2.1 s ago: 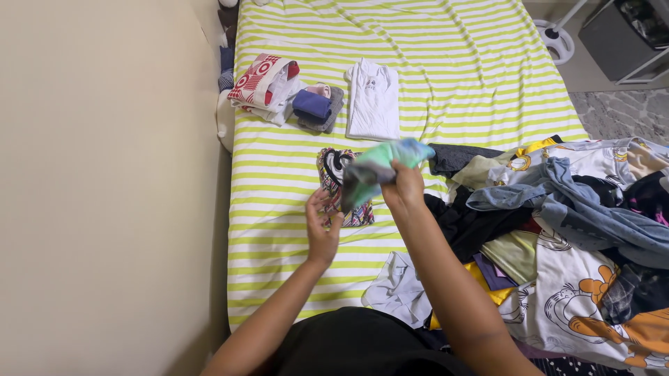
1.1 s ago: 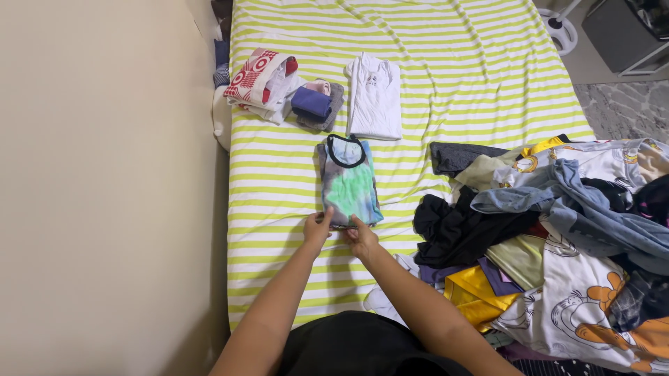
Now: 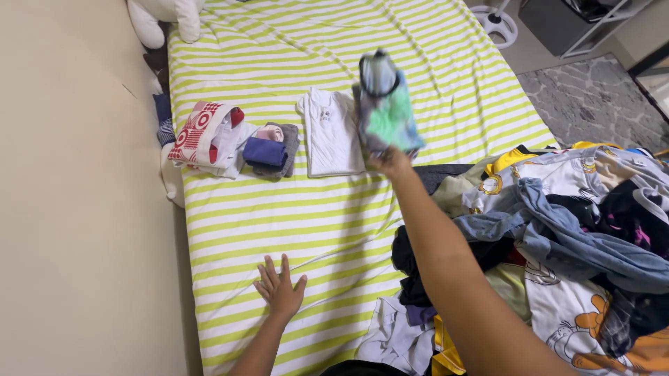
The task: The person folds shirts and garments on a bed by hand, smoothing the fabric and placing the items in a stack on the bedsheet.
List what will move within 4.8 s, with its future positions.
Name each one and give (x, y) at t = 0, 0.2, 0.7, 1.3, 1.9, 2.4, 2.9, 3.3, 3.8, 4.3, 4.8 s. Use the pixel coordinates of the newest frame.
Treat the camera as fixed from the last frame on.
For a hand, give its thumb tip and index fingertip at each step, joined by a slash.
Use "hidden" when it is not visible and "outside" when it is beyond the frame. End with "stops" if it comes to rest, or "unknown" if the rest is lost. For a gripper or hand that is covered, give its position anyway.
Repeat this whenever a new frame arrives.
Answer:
green and blue tie-dye shirt: (388, 113) (392, 146) stops
multicolored patterned shirt: (383, 153) (396, 181) stops
blue printed shirt: (559, 236) (559, 236) (559, 236) outside (322, 248) (315, 254) (310, 283) (316, 274) (312, 278) (307, 293) (421, 304)
left hand: (306, 278)/(285, 256) (305, 282)/(285, 258) (298, 291)/(282, 265) (333, 301)/(315, 277) (224, 267)/(212, 253) (202, 293)/(202, 296) (231, 296)/(221, 289) (267, 297)/(257, 293) (254, 296)/(248, 297) (238, 310)/(230, 298) (246, 350)/(242, 329)
right hand: (388, 142)/(379, 141) (377, 197)/(376, 197) (521, 219)/(522, 210) (366, 341)/(359, 318) (411, 217)/(404, 199) (420, 222)/(418, 214) (364, 247)/(367, 240) (360, 287)/(371, 281) (379, 321)/(382, 318) (392, 265)/(403, 268) (590, 283)/(592, 287)

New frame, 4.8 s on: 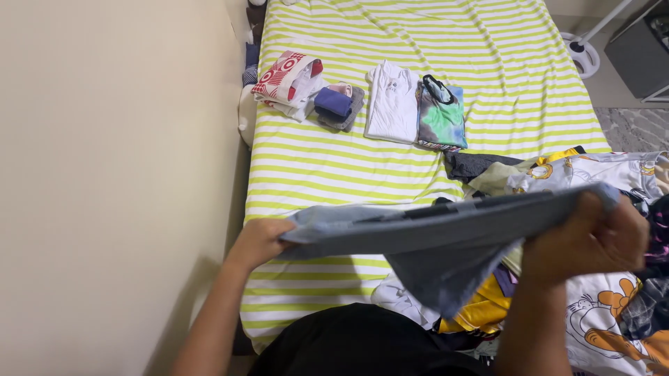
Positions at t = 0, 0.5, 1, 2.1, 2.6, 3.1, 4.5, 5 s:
blue printed shirt: (444, 235) (355, 234) (336, 199) (333, 202) (334, 203) (334, 202) (330, 187) (333, 208)
left hand: (292, 239)/(293, 222) (239, 190)/(239, 176) (313, 235)/(298, 214) (229, 253)/(226, 240) (301, 270)/(293, 257) (324, 264)/(308, 248) (258, 240)/(254, 230) (239, 239)/(242, 234)
right hand: (597, 188)/(599, 197) (487, 149)/(491, 143) (394, 216)/(401, 199) (423, 237)/(434, 222) (420, 254)/(428, 236) (420, 266)/(420, 257) (402, 203)/(416, 208) (414, 234)/(427, 236)

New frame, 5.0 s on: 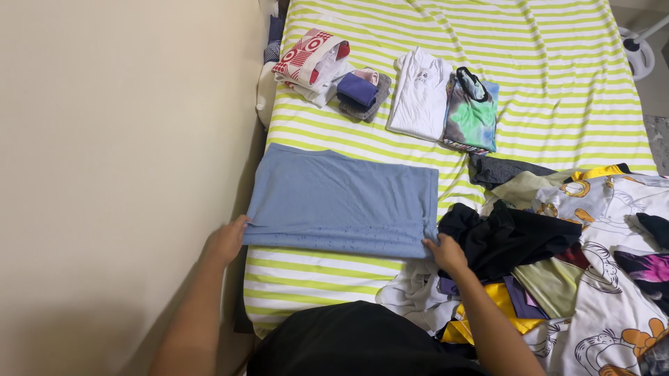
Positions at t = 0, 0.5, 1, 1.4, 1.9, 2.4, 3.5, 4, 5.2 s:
blue printed shirt: (343, 203) (340, 206) (339, 201) (340, 205) (344, 208) (338, 224) (342, 226) (341, 219) (346, 216)
left hand: (244, 226)/(246, 220) (314, 234)/(307, 220) (316, 223)/(306, 202) (259, 224)/(245, 208) (271, 165)/(271, 139) (241, 216)/(248, 210) (265, 198)/(261, 202) (260, 201)/(242, 188) (267, 202)/(263, 188)
right hand: (424, 239)/(437, 242) (426, 230)/(427, 218) (421, 222)/(432, 210) (416, 224)/(433, 208) (421, 183)/(415, 167) (438, 234)/(427, 222) (431, 202)/(440, 211) (429, 200)/(431, 199) (375, 199)/(369, 199)

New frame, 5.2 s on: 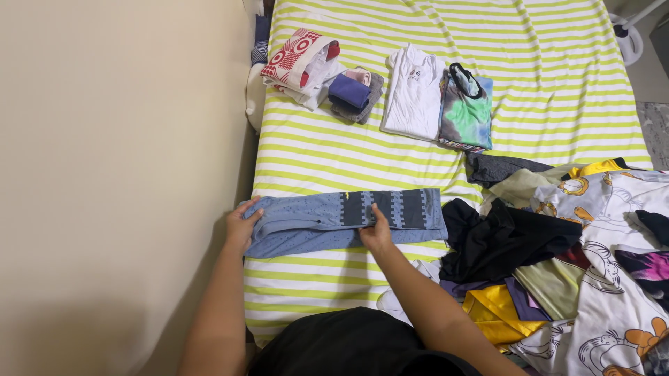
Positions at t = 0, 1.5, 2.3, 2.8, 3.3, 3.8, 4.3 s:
blue printed shirt: (345, 221) (344, 218) (343, 218) (395, 205) (350, 212) (342, 214) (340, 219)
left hand: (263, 211)/(259, 197) (279, 203)/(280, 192) (278, 239)/(260, 215) (281, 232)/(257, 208) (282, 211)/(304, 207) (307, 222)/(296, 205) (348, 227)/(340, 199)
right hand: (374, 204)/(368, 204) (427, 194)/(421, 176) (426, 192)/(440, 189) (488, 185)/(490, 175) (388, 188)/(382, 171) (418, 204)/(416, 198) (346, 225)/(348, 201)

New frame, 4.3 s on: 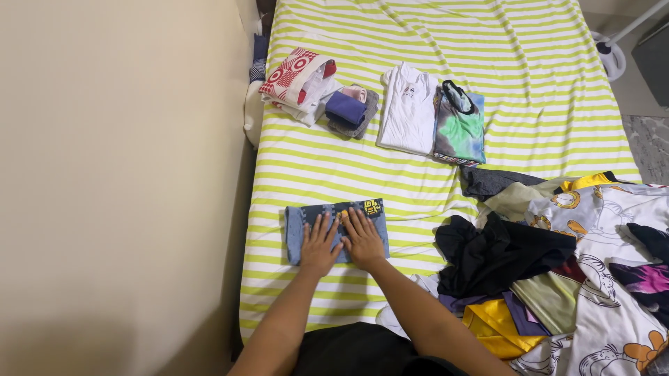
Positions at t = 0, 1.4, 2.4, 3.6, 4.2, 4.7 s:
blue printed shirt: (336, 232) (403, 190) (450, 116) (459, 114) stops
black and pink Lakers jersey: (643, 280) (643, 280) (643, 280) outside (397, 248) (344, 262)
left hand: (343, 239)/(335, 212) (371, 159)/(415, 158) (429, 124)/(417, 118) (345, 242)/(341, 214) (398, 237)/(405, 223) (309, 233)/(296, 217)
right hand: (342, 238)/(343, 213) (424, 238)/(398, 226) (450, 153)/(452, 152) outside (440, 240)/(436, 228) (423, 240)/(421, 223)

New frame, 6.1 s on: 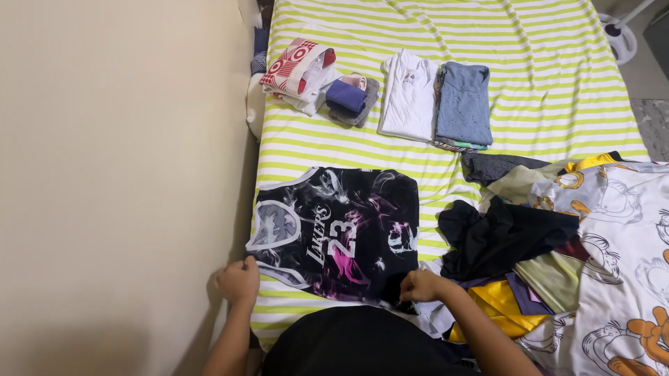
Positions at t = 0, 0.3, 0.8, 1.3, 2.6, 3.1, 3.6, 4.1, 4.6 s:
black and pink Lakers jersey: (337, 234) (340, 240) (337, 240) (364, 128) (342, 210) (344, 215) (345, 216) (344, 229) (343, 229)
left hand: (248, 258)/(247, 268) (265, 214)/(252, 208) (259, 188)/(254, 186) (232, 137)/(228, 129) (278, 204)/(272, 194) (323, 166)/(310, 176) (321, 172)/(316, 165) (309, 235)/(310, 232) (311, 239)/(311, 233)
right hand: (404, 298)/(405, 298) (412, 206)/(423, 205) (407, 190)/(403, 191) (446, 138)/(450, 124) (415, 199)/(429, 191) (403, 168)/(408, 174) (408, 176)/(410, 168) (422, 228)/(422, 222) (420, 233)/(421, 233)

